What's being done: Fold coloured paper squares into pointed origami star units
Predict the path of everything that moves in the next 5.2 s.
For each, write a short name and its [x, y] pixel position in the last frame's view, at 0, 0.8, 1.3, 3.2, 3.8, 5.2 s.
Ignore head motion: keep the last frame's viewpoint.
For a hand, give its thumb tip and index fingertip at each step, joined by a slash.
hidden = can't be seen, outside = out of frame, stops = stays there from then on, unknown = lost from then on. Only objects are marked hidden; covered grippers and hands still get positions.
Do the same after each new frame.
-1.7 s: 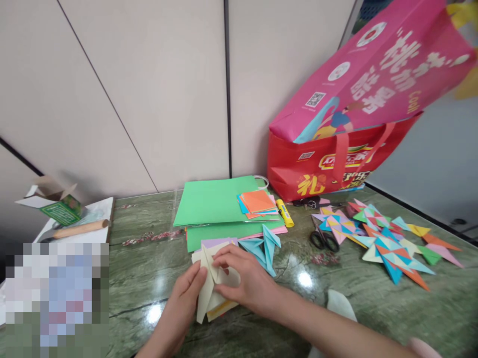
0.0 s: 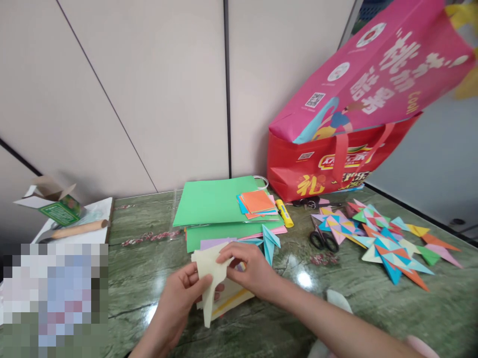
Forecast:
cream folded origami unit: [210, 280] [209, 286] [205, 285] [219, 269] [205, 274] [220, 286]
left hand: [218, 276]/[218, 264] [219, 270]/[218, 266] [216, 277]/[214, 266] [136, 239]/[112, 226] [214, 265]/[203, 243] [213, 278]/[215, 266]
right hand: [224, 269]/[217, 268] [227, 282]/[219, 276] [214, 275]/[215, 272] [222, 258]/[223, 249] [217, 268]/[218, 258] [232, 268]/[222, 267]

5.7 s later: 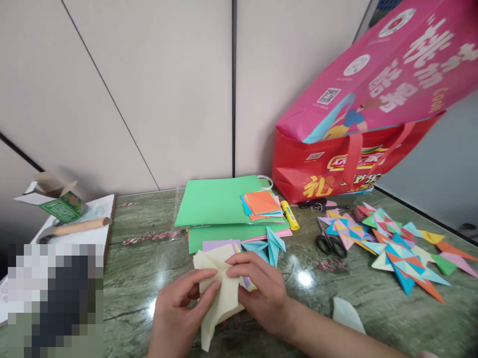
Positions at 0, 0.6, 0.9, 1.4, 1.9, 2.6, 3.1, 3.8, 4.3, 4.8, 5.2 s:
cream folded origami unit: [220, 298] [223, 300] [223, 302] [220, 302] [216, 299] [215, 298] [215, 278] [206, 278] [212, 269] [216, 269] [216, 268]
left hand: [218, 285]/[219, 276] [217, 286]/[215, 271] [219, 290]/[215, 275] [218, 290]/[217, 277] [223, 287]/[216, 272] [219, 277]/[221, 268] [225, 283]/[219, 265] [195, 260]/[197, 253] [210, 284]/[218, 275] [211, 286]/[214, 276] [211, 287]/[213, 277]
right hand: [238, 279]/[228, 277] [239, 279]/[228, 277] [235, 280]/[229, 280] [235, 288]/[226, 279] [232, 282]/[224, 275] [232, 285]/[223, 284] [232, 273]/[220, 265] [227, 275]/[219, 262] [228, 279]/[218, 266] stops

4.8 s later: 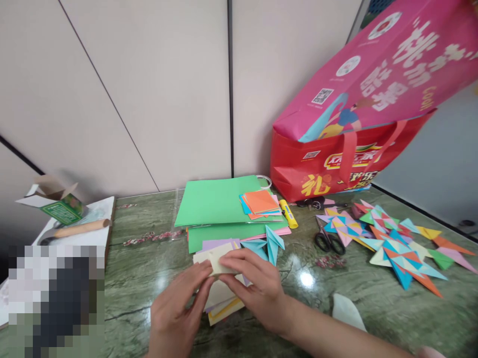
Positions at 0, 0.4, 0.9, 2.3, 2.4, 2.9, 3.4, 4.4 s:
cream folded origami unit: [214, 266] [215, 265] [213, 265] [213, 272] [213, 272] [211, 273] [213, 278] [213, 277]
left hand: [210, 283]/[213, 273] [210, 283]/[212, 274] [208, 284]/[212, 275] [211, 277]/[217, 277] [210, 277]/[218, 275] [209, 277]/[209, 263] [213, 280]/[217, 280] [209, 279]/[210, 283]
right hand: [225, 276]/[219, 264] [224, 276]/[219, 264] [224, 277]/[216, 268] [222, 271]/[218, 267] [222, 272]/[218, 270] [223, 272]/[220, 272] [220, 279]/[219, 278] [221, 276]/[217, 274]

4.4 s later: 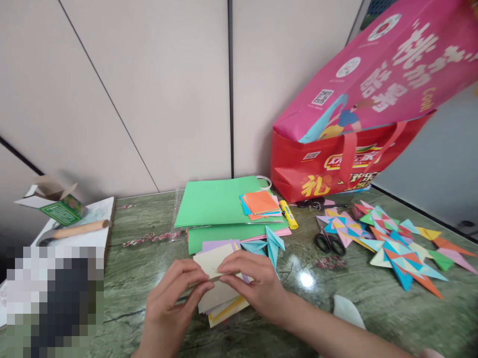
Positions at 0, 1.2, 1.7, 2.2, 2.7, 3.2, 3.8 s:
cream folded origami unit: [214, 278] [213, 272] [214, 273] [214, 274] [216, 275] [218, 281] [218, 288]
left hand: [209, 281]/[210, 285] [196, 279]/[208, 279] [213, 292]/[218, 284] [205, 284]/[214, 278] [211, 284]/[218, 285] [218, 284]/[215, 299] [220, 281]/[217, 300]
right hand: [221, 278]/[217, 275] [217, 279]/[227, 264] [219, 271]/[230, 264] [223, 279]/[223, 280] [219, 279]/[230, 282] [218, 289]/[225, 270] [216, 280]/[227, 273]

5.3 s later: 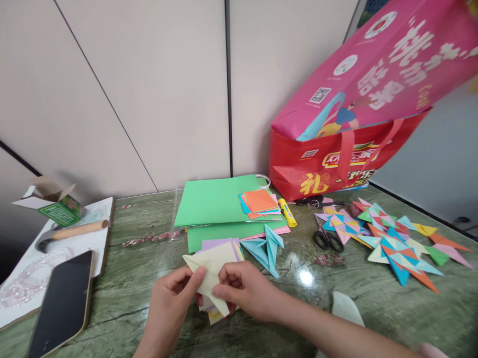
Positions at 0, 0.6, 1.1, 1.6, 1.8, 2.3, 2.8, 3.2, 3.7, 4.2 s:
cream folded origami unit: [208, 283] [202, 280] [195, 274] [228, 224] [241, 218] [249, 232] stops
cream paper square: [220, 266] [220, 266] [220, 266] [220, 266] [220, 266] [222, 274] [217, 280] [217, 273] [209, 259] [216, 271]
left hand: [208, 271]/[208, 287] [199, 264]/[199, 265] [189, 256]/[187, 258] [220, 299]/[214, 253] [213, 308]/[222, 260] [209, 303]/[222, 267] [214, 287]/[220, 264] [208, 270]/[206, 252] [193, 254]/[197, 239] [190, 256]/[211, 252]
right hand: [209, 294]/[222, 295] [207, 298]/[221, 296] [208, 293]/[220, 286] [242, 238]/[238, 234] [253, 230]/[251, 227] [235, 275]/[229, 265] [246, 269]/[224, 272] [235, 278]/[226, 285] [223, 275]/[226, 274] [229, 258]/[231, 258]

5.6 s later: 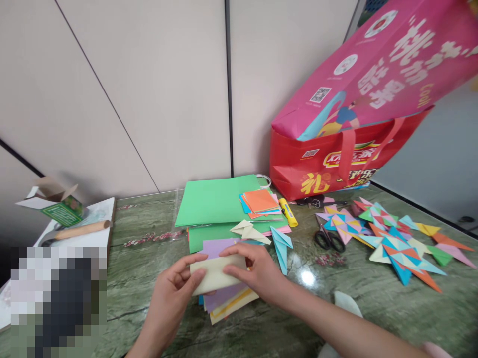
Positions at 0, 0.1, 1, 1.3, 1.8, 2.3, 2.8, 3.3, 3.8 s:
left hand: [209, 268]/[207, 257] [209, 268]/[207, 256] [206, 267]/[206, 260] [205, 267]/[205, 259] [204, 267]/[204, 259] [203, 266]/[204, 258] [202, 265]/[203, 258] [198, 264]/[199, 256] [202, 264]/[203, 258]
right hand: [224, 269]/[219, 259] [224, 269]/[219, 260] [224, 269]/[220, 261] [224, 270]/[220, 261] [224, 270]/[221, 259] [225, 266]/[224, 259] [226, 260]/[225, 255] [228, 255]/[232, 253] [228, 256]/[226, 253]

